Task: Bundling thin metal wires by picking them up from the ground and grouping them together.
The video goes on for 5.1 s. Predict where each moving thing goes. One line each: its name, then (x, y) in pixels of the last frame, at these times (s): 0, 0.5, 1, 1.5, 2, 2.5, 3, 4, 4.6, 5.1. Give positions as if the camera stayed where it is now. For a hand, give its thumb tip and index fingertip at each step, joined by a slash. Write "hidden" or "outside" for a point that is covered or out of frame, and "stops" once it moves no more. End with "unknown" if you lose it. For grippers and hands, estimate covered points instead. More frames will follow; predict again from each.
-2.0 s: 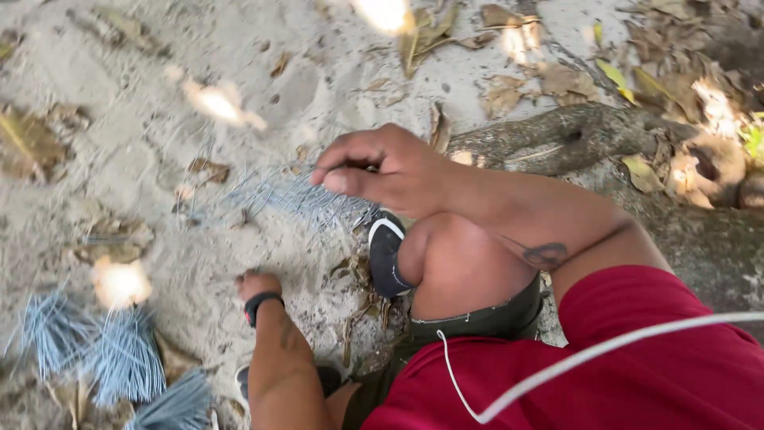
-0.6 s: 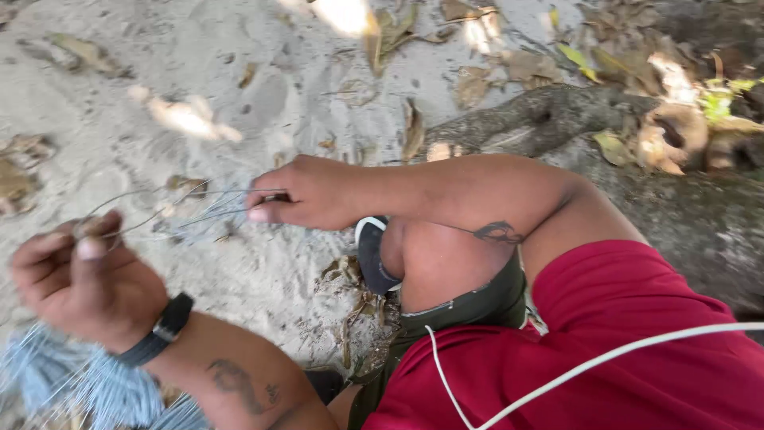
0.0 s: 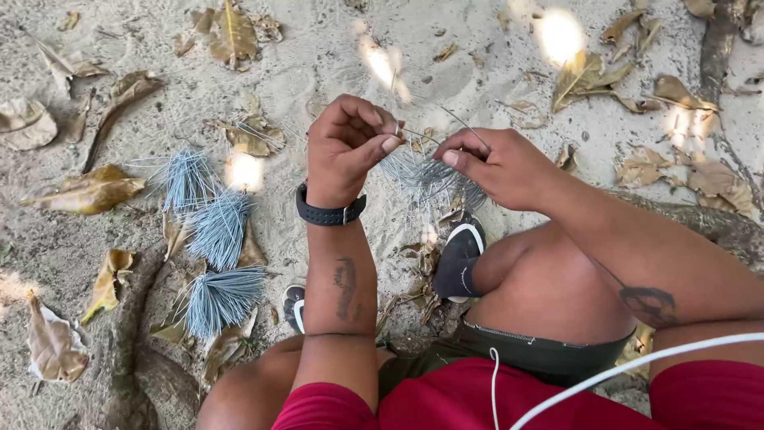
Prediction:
bundle of thin grey metal wires: (432, 177) (446, 169) (449, 176) (470, 160) (481, 144) (501, 158) (445, 154) (454, 165) stops
thin bent wire strand: (408, 133) (398, 111) (434, 135) hidden hidden hidden hidden hidden hidden hidden
thin bent wire strand: hidden hidden hidden hidden hidden hidden (343, 141) (387, 139) (412, 133) hidden
left hand: (392, 140)/(372, 124) (381, 132)/(381, 90) (383, 146)/(405, 78) (386, 178)/(387, 157) (390, 202)/(385, 200) (375, 135)/(372, 130) (313, 113)/(304, 109) (338, 110)/(368, 127) (426, 195)/(432, 123) (363, 124)/(358, 120)
right hand: (451, 156)/(441, 160) (463, 153)/(451, 113) (461, 163)/(464, 148) (512, 155)/(503, 142) (518, 147)/(507, 133) (512, 141)/(503, 126) (479, 141)/(468, 130) (466, 153)/(459, 145) (448, 158)/(439, 140) (493, 163)/(483, 152)

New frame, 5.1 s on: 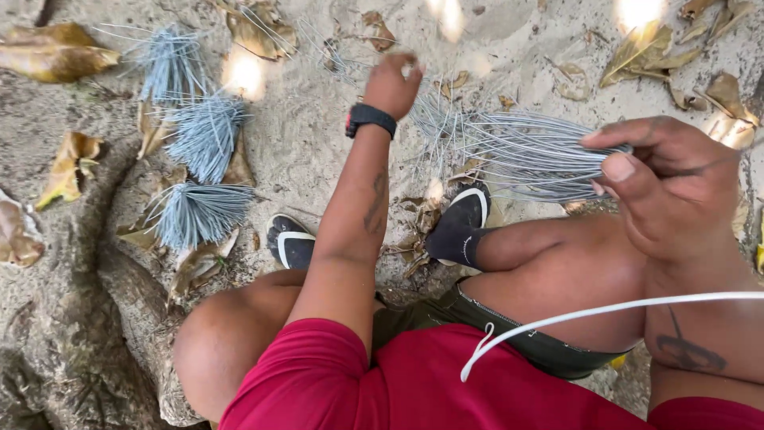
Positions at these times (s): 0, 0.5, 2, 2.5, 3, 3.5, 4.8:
bundle of thin grey metal wires: (549, 155) (562, 143) (517, 164) (532, 151) (556, 161) (528, 174) (603, 143)
thin bent wire strand: hidden hidden hidden (516, 87) (454, 62) (535, 82) hidden
left hand: (420, 68)/(412, 61) (415, 168)/(412, 170) (398, 30)/(388, 33) (475, 95)/(471, 78) (467, 53)/outside (533, 61)/(551, 57) (479, 71)/(473, 71)
right hand: (610, 164)/(598, 147) (634, 147)/(622, 131) (545, 148)/(542, 107) (568, 124)/(570, 86) (606, 135)/(594, 108) (552, 142)/(542, 114) (703, 125)/(680, 88)

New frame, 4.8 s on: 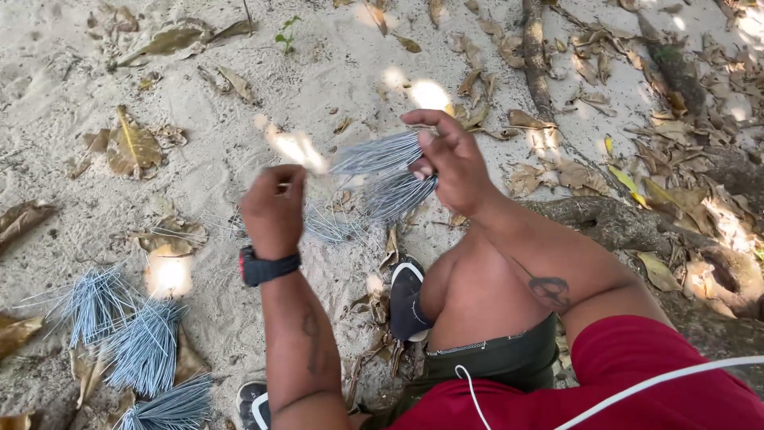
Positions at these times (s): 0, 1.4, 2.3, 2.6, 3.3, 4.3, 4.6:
bundle of thin grey metal wires: (392, 171) (381, 213) hidden hidden (394, 210) (397, 227) (408, 215)
left hand: (301, 171)/(296, 173) (364, 182)/(370, 176) (333, 263)/(329, 253) (324, 267)/(328, 270) (303, 210)/(300, 210) (397, 258)/(360, 204) (349, 210)/(338, 201)
right hand: (427, 133)/(407, 119) (394, 182)/(376, 161) unknown

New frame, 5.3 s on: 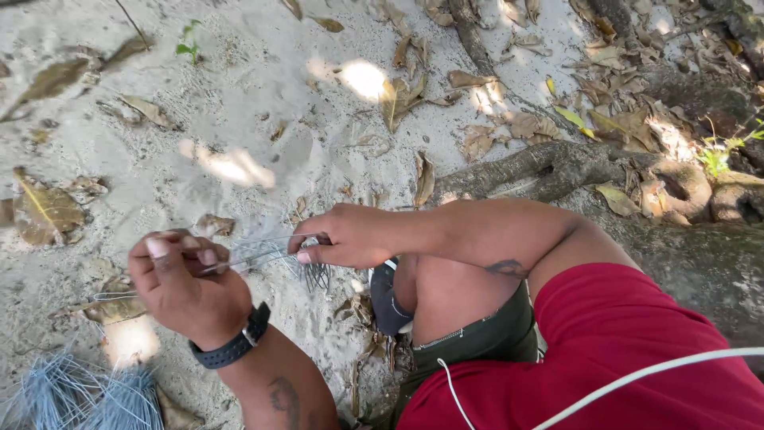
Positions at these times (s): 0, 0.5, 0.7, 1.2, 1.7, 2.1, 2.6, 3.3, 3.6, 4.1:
bundle of thin grey metal wires: (308, 260) (298, 265) (304, 258) (294, 273) (300, 274) (291, 259) (290, 262) (306, 252) stops
thin bent wire strand: (239, 259) (244, 257) (258, 258) (256, 263) (254, 281) (243, 257) hidden hidden hidden hidden
left hand: (148, 242)/(162, 241) (160, 248)/(172, 243) (169, 246)/(182, 246) (198, 271)/(209, 245) (141, 292)/(162, 269) (187, 281)/(206, 233) (82, 321)/(104, 240) (116, 362)/(115, 226) (142, 343)/(136, 217) (134, 324)/(170, 201)
right hand: (307, 257)/(298, 255) (296, 260)/(288, 258) (299, 262)/(292, 261) (293, 267)/(281, 255) (298, 273)/(289, 268) (283, 257)/(275, 247) (299, 258)/(290, 250) (309, 243)/(302, 236) (309, 244)/(306, 240) (318, 246)/(314, 245)

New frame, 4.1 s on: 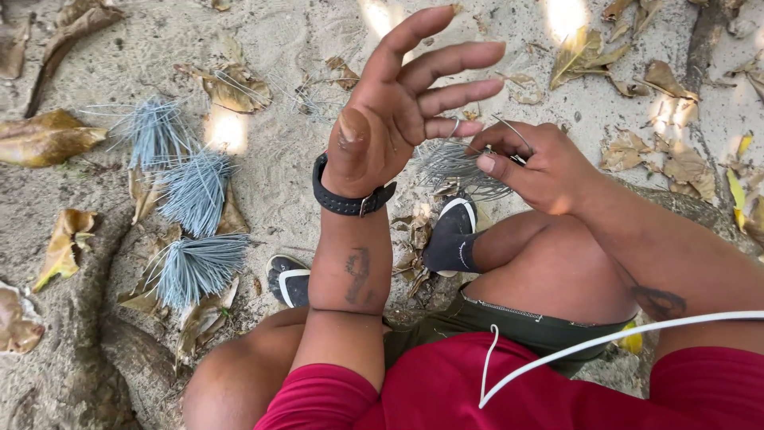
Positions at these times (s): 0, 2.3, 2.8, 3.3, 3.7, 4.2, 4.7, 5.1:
bundle of thin grey metal wires: (463, 167) hidden hidden hidden (536, 123) (523, 143) (480, 153) (494, 154)
thin bent wire strand: hidden hidden hidden hidden hidden hidden (423, 39) (486, 82)
left hand: (349, 124)/(437, 14) (460, 151)/(442, 135) (414, 187)/(412, 181) (394, 84)/(396, 82) (397, 54)/(400, 52) (411, 53)/(401, 24) (427, 47)/(429, 28) (478, 81)/(487, 65)

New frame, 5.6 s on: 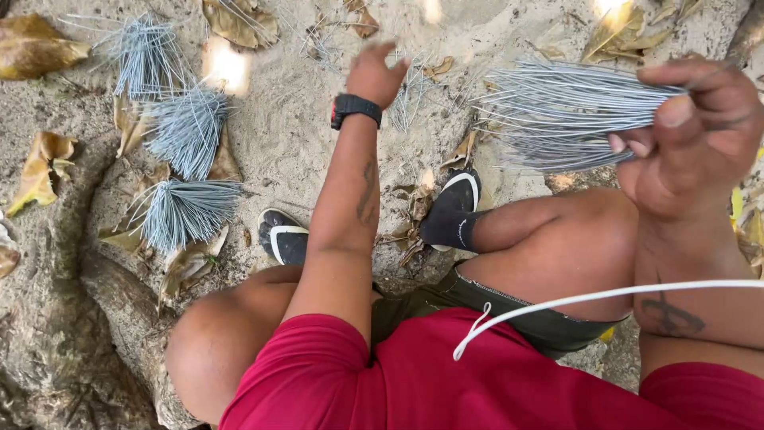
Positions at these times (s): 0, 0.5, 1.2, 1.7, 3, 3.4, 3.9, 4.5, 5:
bundle of thin grey metal wires: (579, 113) (565, 110) (588, 122) (604, 110) (555, 117) (525, 128) (527, 108) (567, 113) (580, 101)
thin bent wire strand: hidden hidden hidden hidden (451, 18) (523, 13) (559, 5) hidden hidden
left hand: (406, 60)/(395, 44) (370, 125)/(368, 125) (416, 129)/(407, 102) (410, 136)/(405, 130) outside outside (531, 11)/outside (421, 143)/(415, 131) (400, 158)/(393, 158)
right hand: (675, 111)/(655, 83) (641, 108)/(626, 78) (635, 106)/(621, 80) (639, 112)/(636, 80) (565, 119)/(556, 97) (555, 108)/(534, 89) (557, 89)/(551, 49) (623, 108)/(609, 82) (608, 94)/(603, 69)

